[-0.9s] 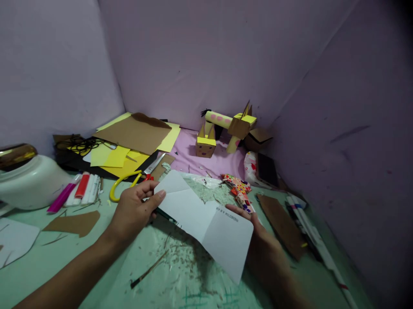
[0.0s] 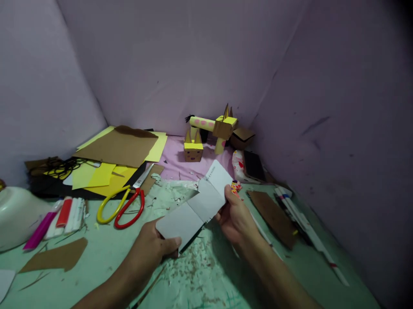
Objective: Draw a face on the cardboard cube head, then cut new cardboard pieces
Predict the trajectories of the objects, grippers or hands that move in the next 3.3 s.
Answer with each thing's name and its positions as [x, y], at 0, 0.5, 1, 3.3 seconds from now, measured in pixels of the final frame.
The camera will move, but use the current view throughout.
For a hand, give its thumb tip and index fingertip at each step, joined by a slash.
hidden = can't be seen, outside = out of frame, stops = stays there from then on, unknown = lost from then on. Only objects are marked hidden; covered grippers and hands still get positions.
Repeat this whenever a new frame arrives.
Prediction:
white and brown folded cardboard strip: [199, 207] [198, 205] [196, 210] [207, 210]
left hand: [183, 240]/[182, 228] [189, 227]/[185, 225] [178, 216]/[175, 218] [158, 213]/[160, 210]
right hand: [223, 187]/[217, 186] [205, 196]/[201, 202] [204, 197]/[200, 200] [214, 190]/[210, 187]

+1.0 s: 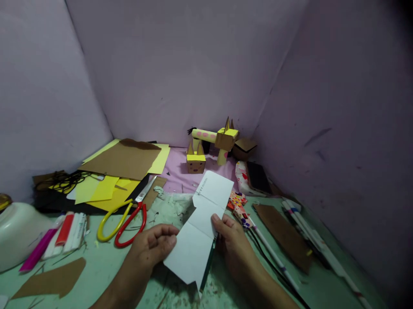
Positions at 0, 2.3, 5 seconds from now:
white and brown folded cardboard strip: [200, 227] [212, 226] hidden
scissors with red and yellow handles: [136, 203] [136, 203] [130, 216]
left hand: [181, 234]/[178, 235] [160, 229]/[162, 225] [138, 217]/[131, 208]
right hand: [209, 212]/[204, 216] [218, 205]/[214, 201] unknown

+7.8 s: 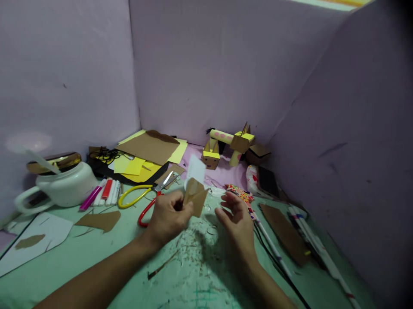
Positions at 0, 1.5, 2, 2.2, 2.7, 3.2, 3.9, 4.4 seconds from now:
white and brown folded cardboard strip: [195, 187] [206, 241] [200, 238] [202, 239] [204, 238] [212, 247] [229, 200] [242, 196]
left hand: [193, 205]/[180, 213] [194, 195]/[190, 210] [200, 214]/[192, 215] [200, 214]/[191, 216] [198, 214]/[189, 216] [201, 215]/[190, 218] [210, 213]/[202, 227] [161, 207]/[159, 202]
right hand: [212, 209]/[220, 195] [209, 220]/[203, 206] [215, 240]/[200, 213] [213, 230]/[199, 213] [211, 226]/[203, 209] [221, 216]/[211, 206] [217, 204]/[220, 196] [232, 198]/[239, 192]

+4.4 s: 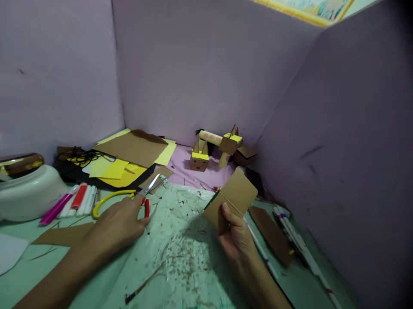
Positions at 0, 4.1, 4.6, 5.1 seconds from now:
white and brown folded cardboard strip: [231, 200] hidden hidden [191, 190]
scissors with red and yellow handles: [139, 196] hidden hidden [158, 200]
right hand: [221, 203]/[227, 196] outside outside [225, 297]/[204, 276]

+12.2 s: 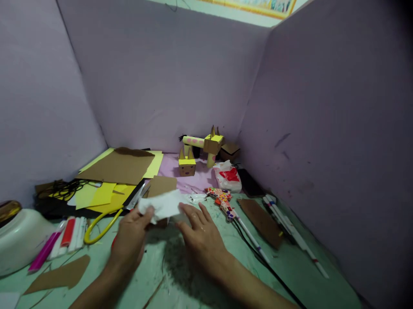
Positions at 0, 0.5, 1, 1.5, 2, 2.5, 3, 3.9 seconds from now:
white and brown folded cardboard strip: [160, 189] [160, 189] [160, 189] [160, 189] [160, 189] [160, 189] [162, 199] [199, 209]
white tissue: [163, 206] [204, 255] [200, 222] [218, 218] [268, 220] [316, 221] [193, 180] [187, 185]

